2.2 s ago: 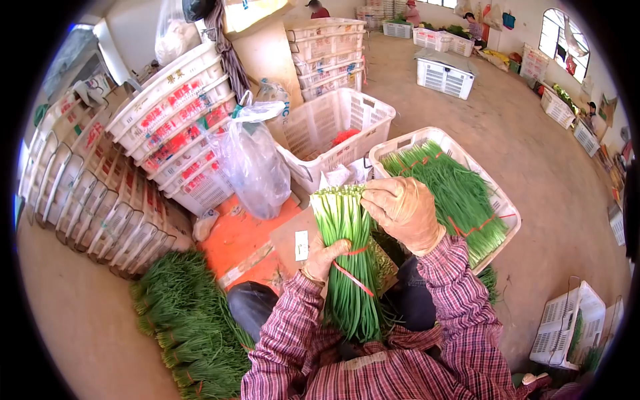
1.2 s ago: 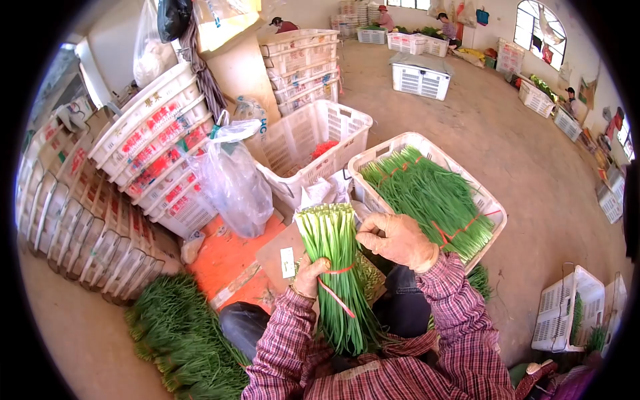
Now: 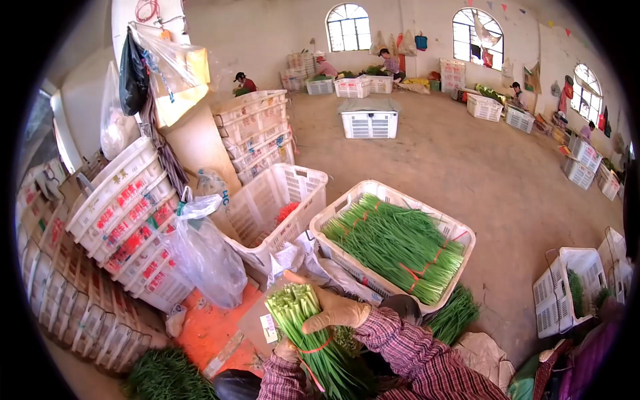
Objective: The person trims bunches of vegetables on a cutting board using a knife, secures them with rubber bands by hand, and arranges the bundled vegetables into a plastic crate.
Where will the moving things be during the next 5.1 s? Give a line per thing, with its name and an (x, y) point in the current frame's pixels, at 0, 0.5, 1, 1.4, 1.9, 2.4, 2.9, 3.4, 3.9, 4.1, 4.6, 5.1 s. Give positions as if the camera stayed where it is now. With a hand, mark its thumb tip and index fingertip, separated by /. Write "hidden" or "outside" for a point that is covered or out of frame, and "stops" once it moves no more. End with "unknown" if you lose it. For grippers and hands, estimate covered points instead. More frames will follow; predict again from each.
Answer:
bunch of green chives tied with a red band: (316, 345) (267, 281) (261, 310) (261, 312) (266, 307) (272, 304) (275, 304) (285, 304) (281, 304) (278, 304) (287, 301) (288, 305)
left hand: (296, 330)/(307, 315) (257, 338)/(295, 331) (261, 322)/(273, 308) (289, 332)/(283, 315) (310, 333)/(303, 319) (317, 334)/(307, 321) (319, 339)/(312, 321) (327, 338)/(319, 322) (322, 333)/(315, 320) (317, 330)/(309, 318) (321, 337)/(310, 325) (325, 338)/(314, 326)
right hand: (305, 331)/(288, 276) (256, 315)/(259, 246) (348, 360)/(332, 312) (327, 334)/(322, 310) (295, 332)/(289, 321) (280, 333)/(281, 324) (281, 331)/(281, 322) (280, 319)/(280, 316) (281, 320)/(283, 317) (291, 322)/(293, 320) (302, 298)/(305, 290) (265, 284)/(270, 266)

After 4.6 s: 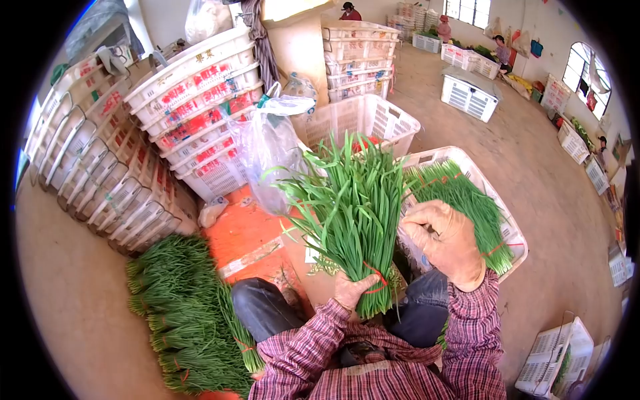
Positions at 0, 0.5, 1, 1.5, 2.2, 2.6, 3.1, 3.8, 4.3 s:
bunch of green chives tied with a red band: (358, 228) (358, 232) (357, 231) (358, 232) (362, 233) (365, 234) (369, 234) (348, 235) (314, 249)
left hand: (377, 278)/(370, 261) (381, 281)/(373, 264) (380, 280)/(373, 263) (381, 280)/(375, 265) (384, 283)/(379, 266) (385, 283)/(380, 267) (386, 285)/(382, 268) (365, 285)/(361, 267) (333, 278)/(334, 268)
right hand: (405, 229)/(409, 222) (372, 198)/(383, 182) (377, 202)/(389, 191) (380, 207)/(387, 196) (384, 206)/(393, 199) (389, 198)/(394, 191) (392, 190)/(393, 185) (427, 222)/(421, 223) (388, 271)/(387, 276)

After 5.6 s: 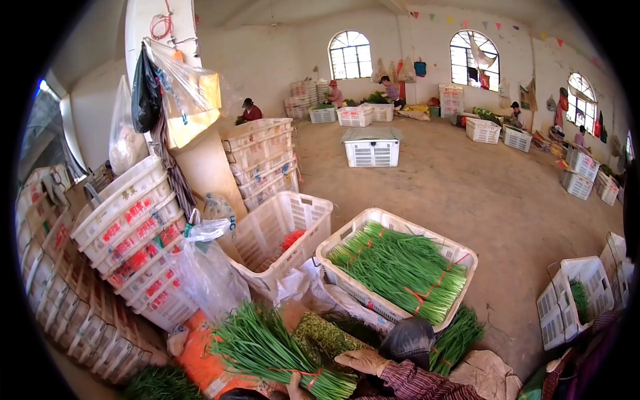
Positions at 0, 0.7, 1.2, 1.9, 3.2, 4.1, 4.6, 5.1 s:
bunch of green chives tied with a red band: (278, 355) (280, 357) (280, 358) (288, 357) (280, 343) (302, 339) (285, 336) (281, 339)
left hand: (296, 370)/(302, 365) (297, 373)/(303, 368) (299, 372)/(307, 369) (301, 373)/(321, 373) (288, 351)/(292, 342) (291, 345)/(303, 335) (289, 340)/(295, 336) (286, 341)/(292, 339)
right hand: (339, 358)/(338, 358) (335, 363)/(334, 363) (332, 370)/(335, 367) (331, 384)/(326, 378) (319, 383)/(318, 356) (330, 360)/(320, 359) (344, 378)/(339, 361) (349, 369)/(350, 364)

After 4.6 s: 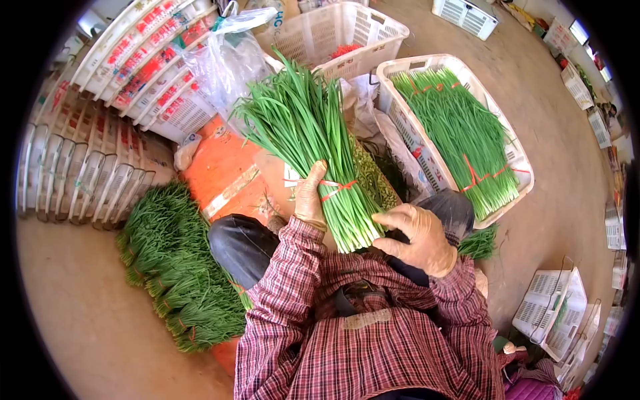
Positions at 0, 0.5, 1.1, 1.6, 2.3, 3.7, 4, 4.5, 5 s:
bunch of green chives tied with a red band: (315, 155) (308, 158) (309, 158) (312, 161) (274, 152) (281, 154) (281, 153) (296, 160) (244, 161)
left hand: (320, 162)/(327, 159) (314, 163)/(321, 161) (315, 164)/(324, 162) (311, 165)/(324, 161) (287, 175)/(295, 162) (277, 178)/(293, 149) (276, 176)/(295, 148) (283, 168)/(305, 146) (231, 160)/(250, 146)
right hand: (377, 244)/(378, 217) (384, 233)/(391, 227) (378, 237)/(375, 221) (372, 252)/(377, 237) (372, 223)/(369, 222) (374, 225)/(368, 233) (377, 223)/(366, 231) (372, 239)/(364, 237) (416, 249)/(412, 233)

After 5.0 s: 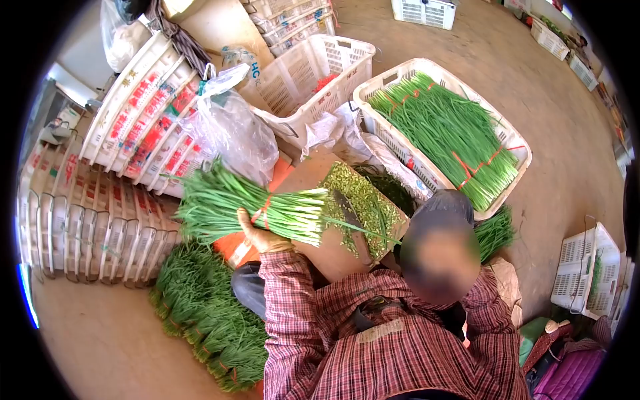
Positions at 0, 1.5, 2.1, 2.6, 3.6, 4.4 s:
bunch of green chives tied with a red band: (248, 210) (255, 202) (260, 208) (266, 204) (275, 202) (276, 204)
left hand: (236, 212)/(251, 196) (255, 205)/(265, 191) (267, 204)/(273, 194) (277, 203)/(283, 194) (282, 202)/(289, 192) (286, 202)/(292, 193)
right hand: (418, 255)/(412, 241) (362, 232)/(362, 224) (356, 233)/(352, 224) (361, 230)/(361, 226) (365, 238)/(369, 236) (373, 230)/(372, 223)

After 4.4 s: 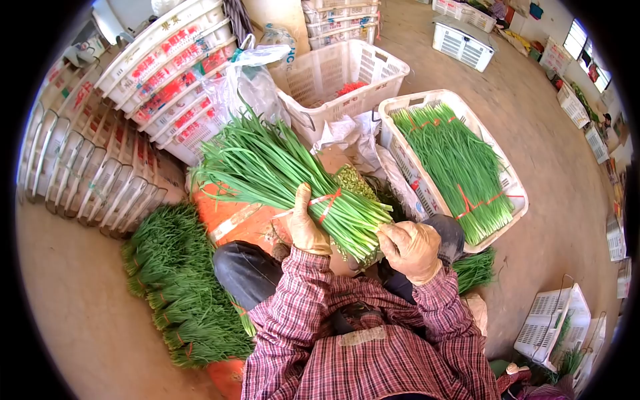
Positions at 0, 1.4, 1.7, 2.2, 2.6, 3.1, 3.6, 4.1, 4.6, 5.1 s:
bunch of green chives tied with a red band: (292, 185) (314, 173) (318, 172) (331, 185) (355, 186) (409, 158) (498, 113) (484, 160) stops
left hand: (304, 186)/(310, 180) (351, 217)/(337, 199) (359, 221)/(343, 201) (338, 215)/(353, 203) (348, 206)/(362, 193) (393, 177)/(397, 169) (480, 89)/(479, 94) (485, 173)/(488, 157) (478, 193)/(486, 173) unknown
right hand: (382, 234)/(385, 226) (383, 219)/(380, 203) (338, 197)/(334, 183) (392, 227)/(390, 218) (380, 230)/(362, 227) (415, 210)/(402, 189) (515, 153)/(522, 144) (498, 195)/(501, 187) (494, 194)/(497, 190) (490, 184)/(504, 181)

